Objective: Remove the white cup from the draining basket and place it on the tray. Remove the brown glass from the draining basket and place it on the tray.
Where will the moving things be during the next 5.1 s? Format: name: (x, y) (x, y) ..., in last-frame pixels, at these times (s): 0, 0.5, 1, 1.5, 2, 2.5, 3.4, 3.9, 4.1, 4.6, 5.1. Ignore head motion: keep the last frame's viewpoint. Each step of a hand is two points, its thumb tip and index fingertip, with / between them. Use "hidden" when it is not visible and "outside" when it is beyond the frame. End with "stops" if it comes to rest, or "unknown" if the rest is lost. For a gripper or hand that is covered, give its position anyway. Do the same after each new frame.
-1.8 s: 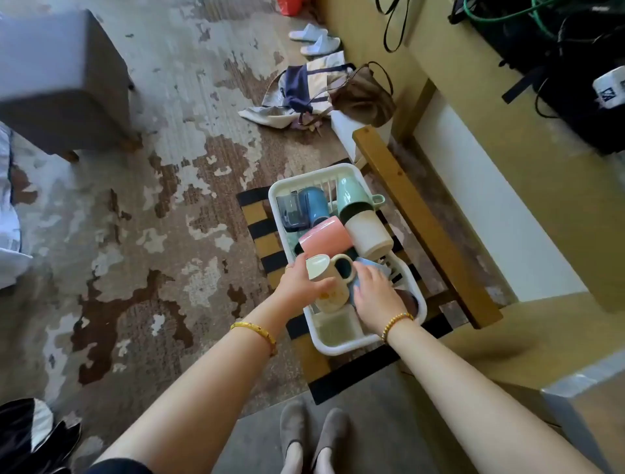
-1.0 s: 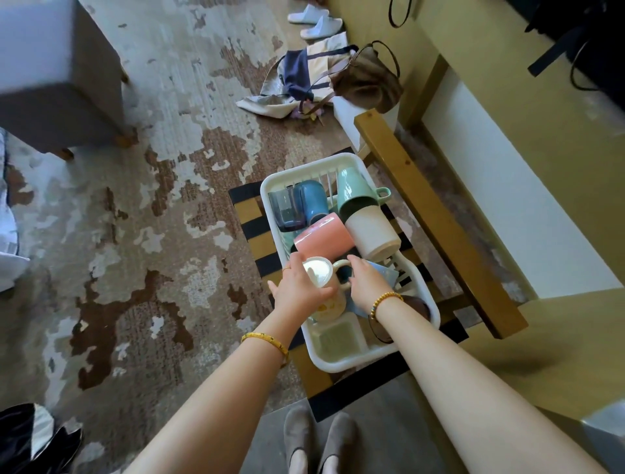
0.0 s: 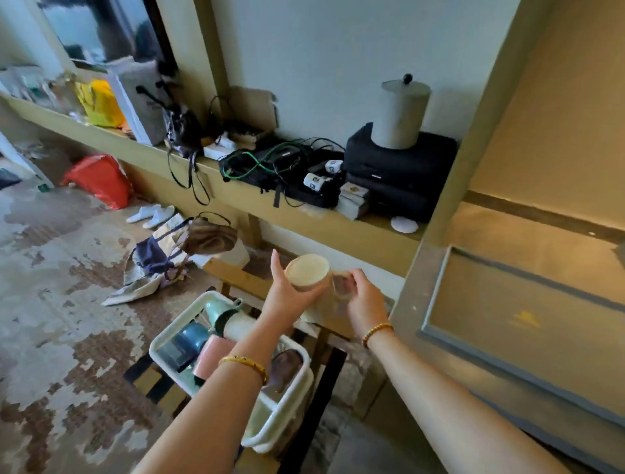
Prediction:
white mug with colorful print: (311, 286) (461, 257) (477, 252) (472, 256) (468, 255) stops
brown glass: (283, 371) (283, 371) (283, 371) (283, 371) (283, 371) (283, 371) (283, 371) (283, 371) (283, 371) (279, 375) (251, 347)
left hand: (327, 284)/(276, 250) (491, 255)/(455, 234) (499, 256)/(471, 229) (490, 262)/(467, 235) (486, 262)/(461, 235) (477, 261)/(454, 229) (292, 312)/(290, 310) (253, 368)/(243, 367) (262, 374)/(255, 369) (263, 370)/(262, 373) (232, 351)/(241, 355)
right hand: (350, 289)/(337, 282) (497, 254)/(490, 256) (511, 256)/(507, 258) (502, 262)/(499, 263) (494, 262)/(486, 258) (498, 267)/(489, 268) (317, 299)/(315, 302) (273, 364)/(269, 344) (284, 384)/(268, 359) (290, 380)/(272, 364) (272, 336)/(275, 341)

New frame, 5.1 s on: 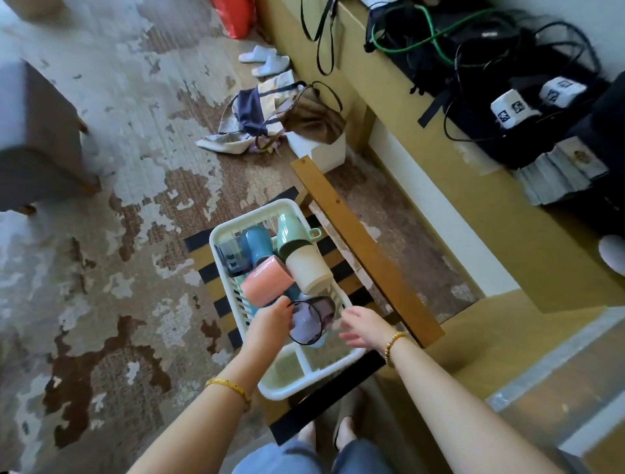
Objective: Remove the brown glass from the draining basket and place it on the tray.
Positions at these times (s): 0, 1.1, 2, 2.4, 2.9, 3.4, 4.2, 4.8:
brown glass: (311, 320) outside outside outside outside outside outside outside
left hand: (289, 308)/(297, 320) outside outside outside outside outside outside outside
right hand: (340, 312)/(339, 312) outside outside outside outside outside outside outside

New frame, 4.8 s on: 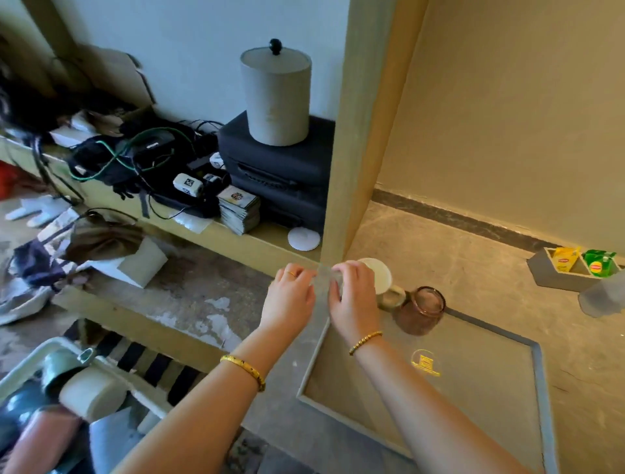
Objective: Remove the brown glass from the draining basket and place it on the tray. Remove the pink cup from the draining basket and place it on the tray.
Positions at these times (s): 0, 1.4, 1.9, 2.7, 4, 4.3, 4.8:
pink cup: (41, 441) (41, 441) (49, 428) (55, 430) (32, 387) (125, 337) (370, 346)
left hand: (309, 284)/(312, 270) (119, 450)/(99, 441) (43, 438)/(18, 417) (64, 445)/(31, 412) (8, 378)/(14, 362) (65, 344)/(127, 310) (389, 357)/(360, 306)
right hand: (337, 284)/(334, 274) (103, 411)/(114, 406) (71, 420)/(101, 371) (78, 421)/(104, 366) (66, 356)/(58, 368) (162, 309)/(151, 328) (401, 328)/(394, 348)

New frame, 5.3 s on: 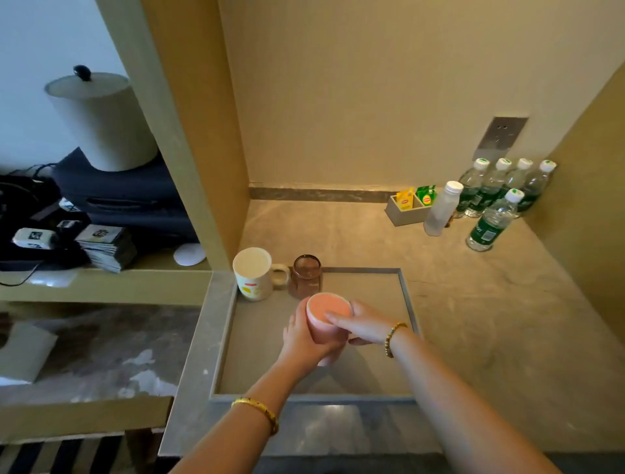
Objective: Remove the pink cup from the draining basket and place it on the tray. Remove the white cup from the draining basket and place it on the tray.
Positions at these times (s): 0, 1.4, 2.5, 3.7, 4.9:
pink cup: (329, 322) (361, 279) (350, 270) hidden hidden
left hand: (344, 340)/(314, 298) (349, 292)/(370, 250) (347, 282)/(338, 243) outside outside
right hand: (322, 313)/(333, 308) (380, 280)/(379, 280) (376, 282)/(367, 277) (18, 454)/(22, 459) outside

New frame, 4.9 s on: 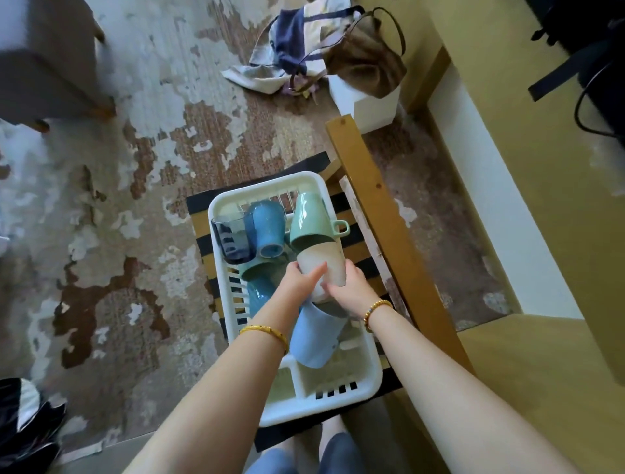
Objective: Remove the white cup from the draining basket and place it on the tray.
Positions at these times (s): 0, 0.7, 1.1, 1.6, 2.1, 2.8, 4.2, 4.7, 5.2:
white ribbed cup with black handle: (322, 268) (315, 269) (293, 281) (281, 277) (316, 304) outside outside outside outside
left hand: (326, 261)/(299, 264) (326, 261)/(290, 266) (298, 268)/(281, 279) (270, 255)/(281, 273) (300, 266)/(315, 298) outside outside outside outside
right hand: (317, 282)/(338, 262) (326, 289)/(335, 255) (324, 293)/(322, 264) (332, 302)/(330, 252) (370, 333)/(363, 302) outside outside outside outside

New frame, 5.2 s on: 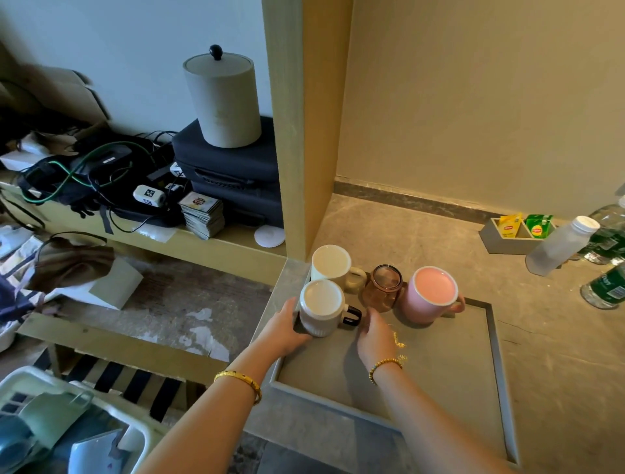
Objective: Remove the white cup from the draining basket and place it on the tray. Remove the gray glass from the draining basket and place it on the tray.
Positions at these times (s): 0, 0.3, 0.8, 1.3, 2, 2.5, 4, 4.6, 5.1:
gray translucent glass: outside outside outside outside outside outside (359, 326) (392, 327) (383, 322)
left hand: (315, 333)/(299, 295) (256, 309)/(252, 294) (22, 424)/(32, 408) outside outside outside (378, 351)/(356, 307) (347, 332)/(355, 303) (374, 322)/(380, 303)
right hand: (365, 329)/(362, 309) (301, 316)/(296, 290) (82, 411)/(72, 395) outside outside outside (336, 358)/(365, 313) (370, 346)/(397, 317) (361, 342)/(385, 311)

